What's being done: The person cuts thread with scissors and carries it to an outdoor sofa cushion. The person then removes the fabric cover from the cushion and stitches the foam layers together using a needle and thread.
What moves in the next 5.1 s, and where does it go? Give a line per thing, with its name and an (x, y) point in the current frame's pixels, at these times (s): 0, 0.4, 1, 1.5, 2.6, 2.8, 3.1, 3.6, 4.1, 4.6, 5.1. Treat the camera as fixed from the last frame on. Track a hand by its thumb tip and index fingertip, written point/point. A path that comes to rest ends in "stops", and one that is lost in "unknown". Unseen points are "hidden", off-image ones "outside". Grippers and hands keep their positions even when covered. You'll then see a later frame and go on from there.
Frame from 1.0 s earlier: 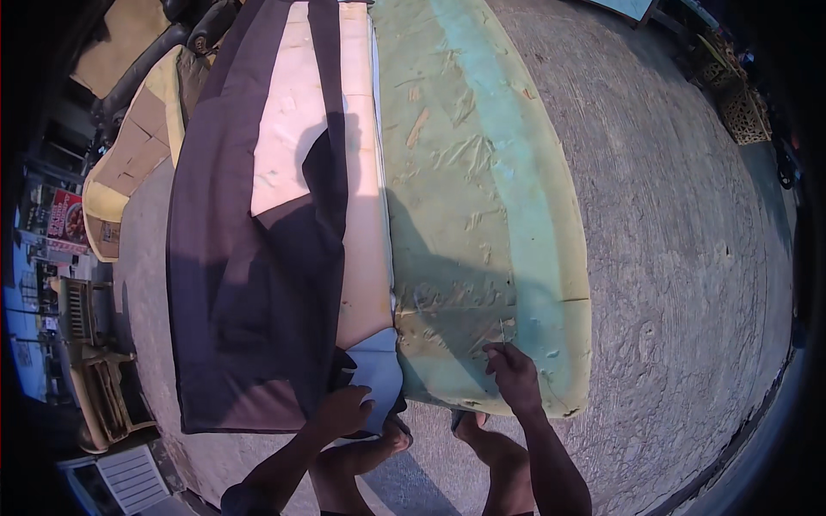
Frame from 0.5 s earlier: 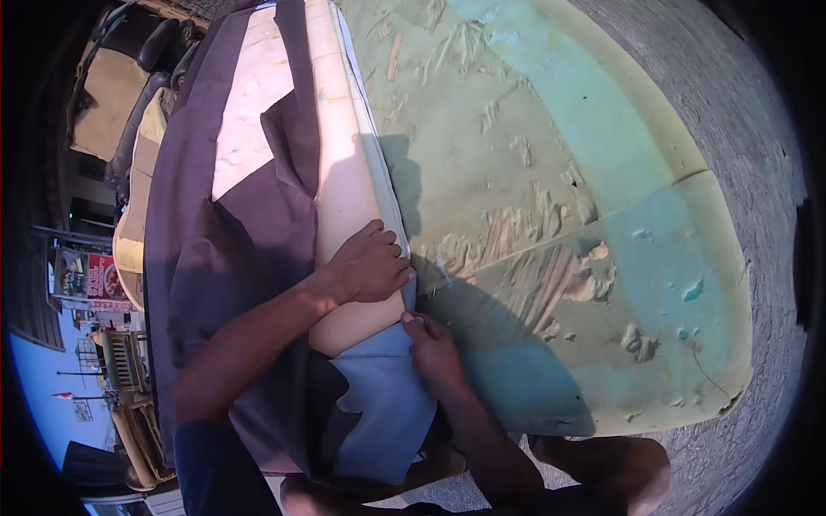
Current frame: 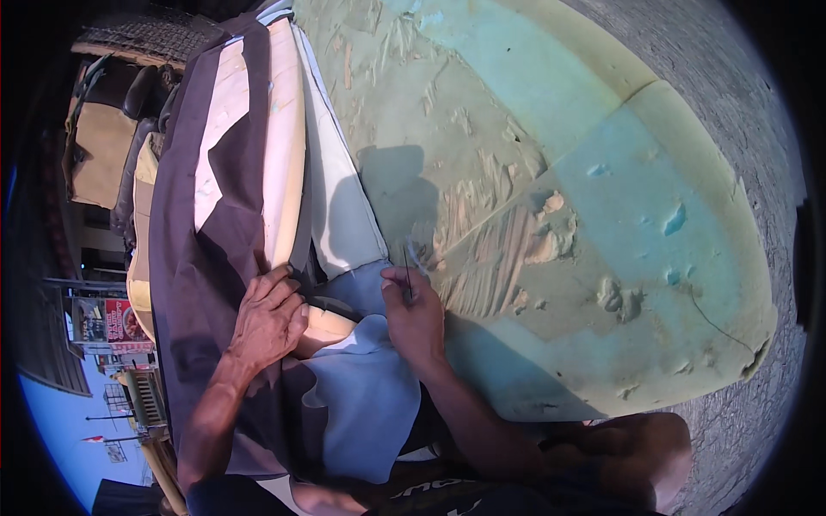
long upholstery needle: (408, 273) (404, 255) (395, 220) (444, 179) (240, 106) (259, 58) (258, 94) (261, 149) (267, 196) (258, 203) (153, 233)
thin pale thread: (417, 254) (405, 252) (390, 250) (370, 190) (354, 144) (302, 117) (294, 130) (282, 148) (269, 158) (257, 169) (244, 180)
cream foam cushion: (252, 174) (256, 176) (271, 170) (233, 169) stops
left hand: (302, 305)/(302, 297) (316, 298)/(315, 290) (359, 262)/(359, 255) (279, 200)/(295, 195) (309, 189)/(333, 175) (253, 178)/(276, 160) (231, 189)/(245, 170) (223, 183)/(244, 164) (258, 177)/(269, 163) (246, 179)/(255, 159) (140, 235)/(125, 228)
right hand: (383, 284)/(382, 278) (372, 276)/(374, 263) (380, 256)/(400, 262) (411, 207)/(415, 198) (254, 171)/(293, 158) (242, 110)/(280, 106) (261, 163)/(285, 175) (266, 176)/(274, 168) (216, 187)/(222, 163) (201, 173)/(209, 164) (213, 207)/(236, 206)

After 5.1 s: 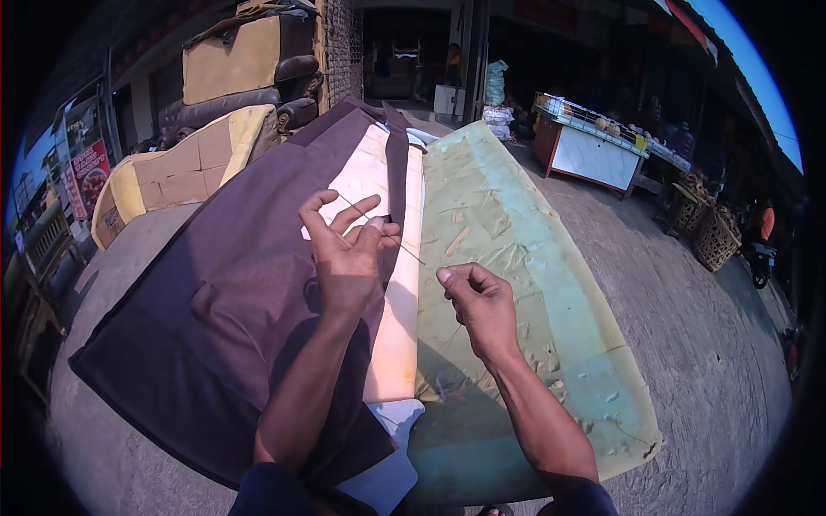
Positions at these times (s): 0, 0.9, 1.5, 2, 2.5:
left hand: (374, 217)/(354, 192) (382, 214)/(377, 199) (390, 217)/(390, 203) (390, 218)/(392, 204) (399, 224)/(400, 207)

